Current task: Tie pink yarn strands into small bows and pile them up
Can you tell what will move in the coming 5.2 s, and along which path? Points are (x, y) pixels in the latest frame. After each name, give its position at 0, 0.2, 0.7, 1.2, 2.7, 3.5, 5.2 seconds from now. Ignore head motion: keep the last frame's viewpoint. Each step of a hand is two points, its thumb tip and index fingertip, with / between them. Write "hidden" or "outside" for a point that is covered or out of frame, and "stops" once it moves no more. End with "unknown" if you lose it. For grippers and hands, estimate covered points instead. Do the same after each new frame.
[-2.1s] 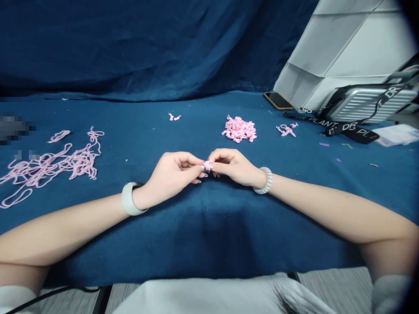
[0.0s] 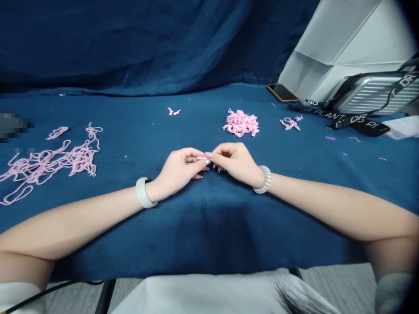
small pink yarn bow: (205, 160) (205, 158) (206, 158) (205, 157) (204, 154) (205, 155) (168, 109)
left hand: (212, 161)/(208, 160) (209, 157)/(207, 160) (211, 161)/(207, 161) (209, 159)/(207, 162) (201, 151)/(203, 157) (205, 157)/(205, 159) unknown
right hand: (206, 156)/(212, 164) (206, 155)/(212, 164) (207, 155)/(213, 164) (207, 154)/(213, 164) (210, 150)/(215, 159) (209, 152)/(212, 160) (206, 158)/(204, 154)

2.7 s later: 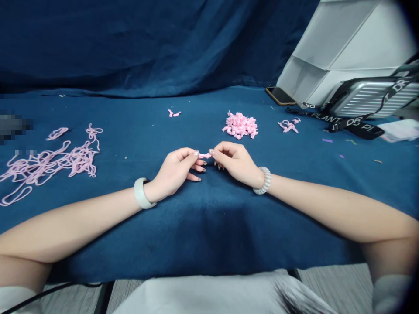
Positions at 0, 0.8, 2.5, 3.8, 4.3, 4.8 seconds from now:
small pink yarn bow: (204, 155) (205, 157) (169, 110) stops
pink yarn strand: hidden hidden hidden (48, 128) (95, 124) (179, 116)
right hand: (210, 152)/(215, 161) (209, 153)/(211, 162) (206, 159)/(204, 155) (205, 162)/(203, 157) stops

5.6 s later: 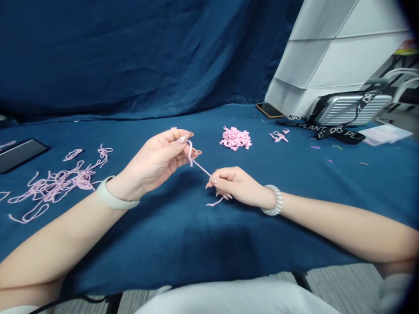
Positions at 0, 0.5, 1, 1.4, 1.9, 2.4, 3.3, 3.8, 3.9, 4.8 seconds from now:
pink yarn strand: (203, 170) (206, 165) (205, 183) (206, 179) (206, 176) (206, 183) stops
left hand: (192, 140)/(192, 137) (162, 156)/(163, 154) (183, 157)/(186, 158) (191, 152)/(192, 146) (186, 148)/(187, 149) (190, 155)/(191, 148) (210, 173)/(214, 174) (209, 173)/(211, 174) stops
right hand: (209, 180)/(208, 189) (247, 172)/(254, 187) (239, 173)/(248, 191) (218, 173)/(207, 171) (216, 170)/(213, 153) (221, 161)/(218, 149) (214, 172)/(208, 154) (208, 173)/(200, 163) (207, 173)/(199, 165) (206, 175)/(195, 175)

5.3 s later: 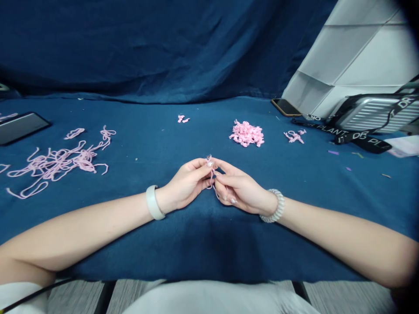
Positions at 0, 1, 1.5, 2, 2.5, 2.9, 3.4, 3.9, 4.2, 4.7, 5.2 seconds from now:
pink yarn strand: (213, 181) (220, 187) (221, 188) (221, 190) (210, 172) (208, 160) (204, 159) (203, 153) (209, 150) (210, 166) (216, 184)
left hand: (215, 165)/(214, 168) (223, 174)/(219, 181) (225, 177)/(224, 184) (225, 179)/(228, 184) (213, 157)/(217, 162) (198, 139)/(202, 145) (187, 135)/(192, 138) (188, 127)/(192, 132) (194, 137)/(191, 144) (198, 147)/(200, 153) (216, 166)/(214, 174)
right hand: (215, 177)/(205, 160) (219, 165)/(210, 165) (219, 172)/(219, 176) (217, 160)/(215, 169) (205, 194)/(196, 173) (218, 172)/(205, 170) (219, 177)/(215, 187) (221, 173)/(219, 184) (229, 155)/(228, 162) (220, 161)/(222, 173) (220, 167)/(225, 181)

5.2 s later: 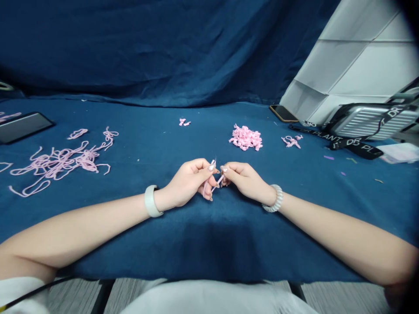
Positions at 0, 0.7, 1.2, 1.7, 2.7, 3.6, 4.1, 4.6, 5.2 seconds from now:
pink yarn strand: (215, 185) (217, 184) (218, 186) (217, 182) (211, 191) (208, 167) (207, 163) stops
left hand: (216, 167)/(214, 175) (218, 169)/(216, 176) (222, 175)/(218, 182) (214, 166)/(214, 172) (225, 178)/(220, 185) (210, 145)/(212, 150) (204, 141)/(202, 148) (200, 141)/(200, 146) (199, 141)/(198, 146)
right hand: (220, 169)/(224, 183) (225, 164)/(229, 175) (225, 167)/(231, 178) (230, 160)/(227, 169) (220, 169)/(220, 176) (208, 186)/(205, 189) (216, 173)/(212, 181) (217, 174)/(216, 177) (215, 173)/(213, 170)

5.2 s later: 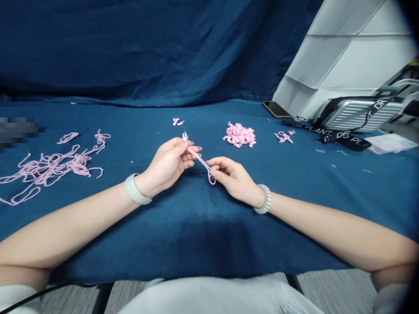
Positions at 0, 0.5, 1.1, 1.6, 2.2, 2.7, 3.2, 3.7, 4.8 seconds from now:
pink yarn strand: (200, 160) (199, 158) (202, 166) (201, 166) (189, 145) (184, 155) (197, 168) (203, 175) (203, 200)
left hand: (192, 141)/(191, 146) (187, 143)/(187, 146) (190, 149)/(190, 151) (189, 149)/(192, 153) (170, 116)/(172, 123) (176, 125)/(172, 136) (205, 149)/(196, 159) (210, 158)/(200, 171) (210, 168)/(205, 177)
right hand: (209, 171)/(207, 169) (216, 169)/(217, 178) (220, 165)/(220, 170) (218, 181)/(219, 185) (218, 172)/(217, 181) (223, 156)/(220, 165) (202, 181)/(193, 173) (198, 183)/(201, 198) (212, 197)/(215, 199)

